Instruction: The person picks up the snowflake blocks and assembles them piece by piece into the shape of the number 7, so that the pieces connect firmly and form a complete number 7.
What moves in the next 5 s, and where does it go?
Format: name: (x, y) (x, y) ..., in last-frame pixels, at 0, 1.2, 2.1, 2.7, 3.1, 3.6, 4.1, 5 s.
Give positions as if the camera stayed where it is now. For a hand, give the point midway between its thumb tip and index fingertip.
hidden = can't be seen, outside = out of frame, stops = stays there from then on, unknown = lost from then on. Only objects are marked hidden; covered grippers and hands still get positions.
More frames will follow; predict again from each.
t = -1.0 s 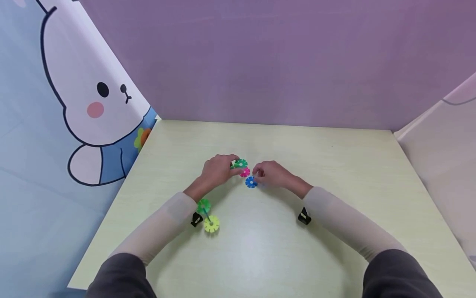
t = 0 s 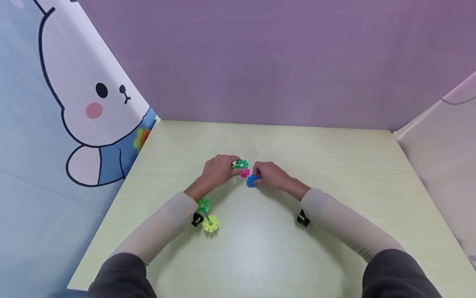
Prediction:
multicolored snowflake block chain: (237, 165) (240, 166) (241, 168) (241, 168) (241, 169) (236, 166) (232, 164) (226, 161)
blue snowflake block: (251, 181) (257, 164) (256, 165) (253, 166) (252, 165) (248, 162) (244, 161) (237, 158)
left hand: (241, 167) (245, 168) (246, 173) (245, 171) (245, 172) (242, 170) (236, 166) (230, 163)
right hand: (252, 180) (258, 163) (255, 165) (254, 166) (252, 166) (249, 164) (250, 165) (242, 171)

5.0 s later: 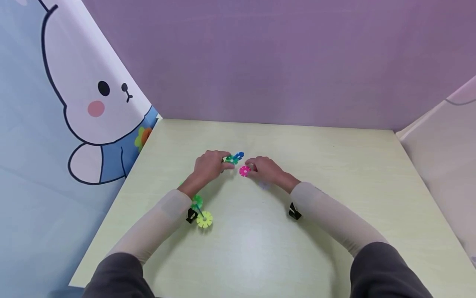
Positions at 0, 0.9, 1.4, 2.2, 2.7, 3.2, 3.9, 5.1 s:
multicolored snowflake block chain: (228, 159) (232, 161) (234, 161) (237, 162) (239, 163) (241, 164) (243, 165) (239, 163)
blue snowflake block: (239, 156) (244, 158) (247, 158) (250, 159) (252, 161) (254, 161) (255, 163) (251, 161)
pink snowflake block: (245, 171) (253, 170) (257, 162) (260, 157) (262, 157) (263, 158) (263, 161) (258, 158)
left hand: (232, 162) (236, 164) (238, 165) (241, 165) (244, 166) (245, 167) (247, 168) (242, 166)
right hand: (244, 170) (253, 168) (258, 158) (260, 154) (260, 155) (262, 156) (261, 158) (267, 172)

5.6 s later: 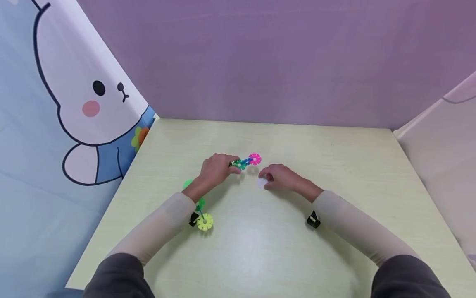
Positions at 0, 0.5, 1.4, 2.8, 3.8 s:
white snowflake block: (263, 182) (264, 182) (271, 168) (270, 156) (271, 153)
right hand: (261, 182) (262, 183) (268, 169) (267, 159) (267, 156)

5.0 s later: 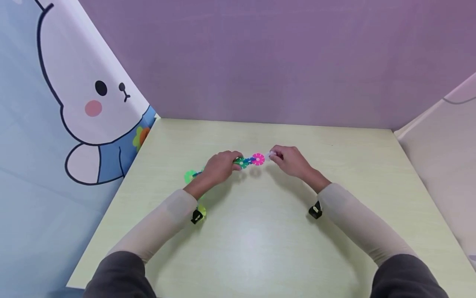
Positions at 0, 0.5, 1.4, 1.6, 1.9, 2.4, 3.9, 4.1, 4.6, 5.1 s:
multicolored snowflake block chain: (238, 161) (240, 162) (209, 166) (208, 170) (210, 169) (210, 169) (210, 169) (210, 169) (213, 168) (215, 160)
white snowflake block: (272, 154) (270, 157) (265, 160) (265, 161) (265, 162) (265, 164) (264, 164) (264, 164) (265, 164) (271, 162)
left hand: (241, 163) (240, 161) (253, 165) (253, 166) (254, 169) (253, 171) (253, 170) (253, 170) (257, 170) (258, 159)
right hand: (269, 158) (266, 162) (261, 164) (261, 165) (261, 165) (262, 167) (262, 167) (261, 167) (262, 167) (267, 165)

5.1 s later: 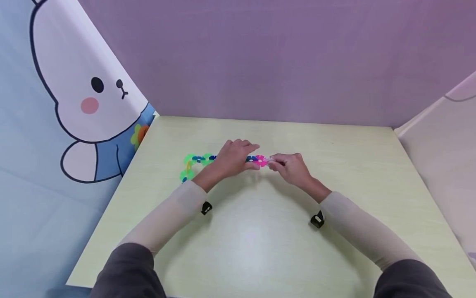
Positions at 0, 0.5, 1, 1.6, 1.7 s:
multicolored snowflake block chain: (214, 158) (239, 153) (248, 144) (251, 145) (253, 147)
blue snowflake block: (253, 159) (266, 157) (275, 151) (276, 158) (277, 161)
pink snowflake block: (262, 161) (274, 158) (283, 154) (283, 163) (283, 167)
white snowflake block: (271, 161) (284, 159) (294, 156) (294, 166) (294, 171)
left hand: (258, 158) (229, 141) (208, 147) (214, 141) (216, 140)
right hand: (267, 163) (280, 162) (289, 159) (290, 167) (289, 173)

